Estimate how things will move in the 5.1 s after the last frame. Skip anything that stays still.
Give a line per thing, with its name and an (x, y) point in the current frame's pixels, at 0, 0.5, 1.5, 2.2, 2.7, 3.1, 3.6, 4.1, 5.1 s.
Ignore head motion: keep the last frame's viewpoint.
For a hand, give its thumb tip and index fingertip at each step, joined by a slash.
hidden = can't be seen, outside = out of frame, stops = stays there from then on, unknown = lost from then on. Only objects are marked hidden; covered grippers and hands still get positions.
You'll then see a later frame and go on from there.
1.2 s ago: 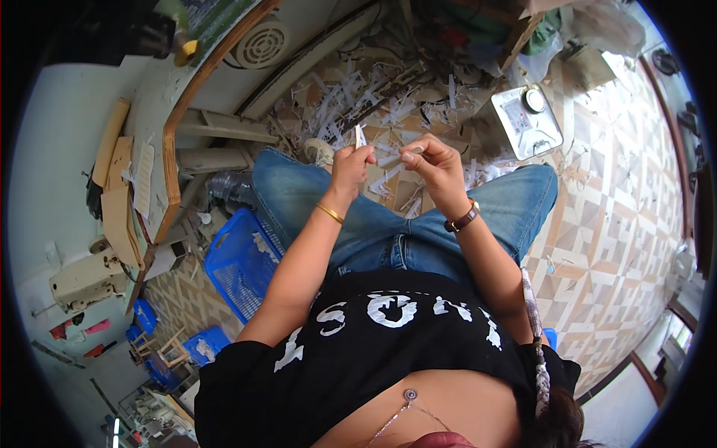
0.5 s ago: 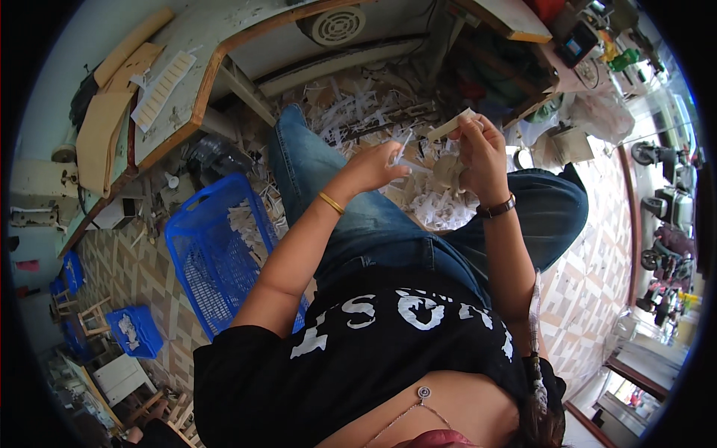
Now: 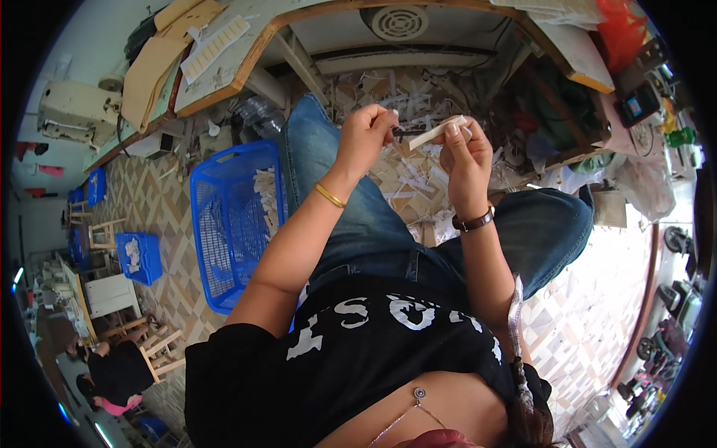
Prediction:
beige strip: (435, 133) (393, 132) (418, 20) (394, 14) (407, 76) (338, 77) (326, 137) (251, 237) hidden
white backing paper strip: hidden hidden hidden hidden (370, 57) (315, 76) (320, 172) hidden hidden
left hand: (398, 117)/(396, 128) (387, 146)/(392, 138) (422, 2)/(424, 10) (398, 0)/(401, 12) (399, 52)/(407, 61) (317, 61)/(338, 66) (328, 139)/(356, 160) (250, 235)/(255, 238) (204, 131)/(204, 134)
right hand: (451, 125)/(444, 126) (401, 125)/(400, 131) (425, 20)/(418, 30) (437, 6)/(410, 22) (442, 29)/(387, 42) (345, 94)/(343, 101) (346, 161)/(343, 143) (388, 187)/(385, 174) (371, 133)/(375, 79)

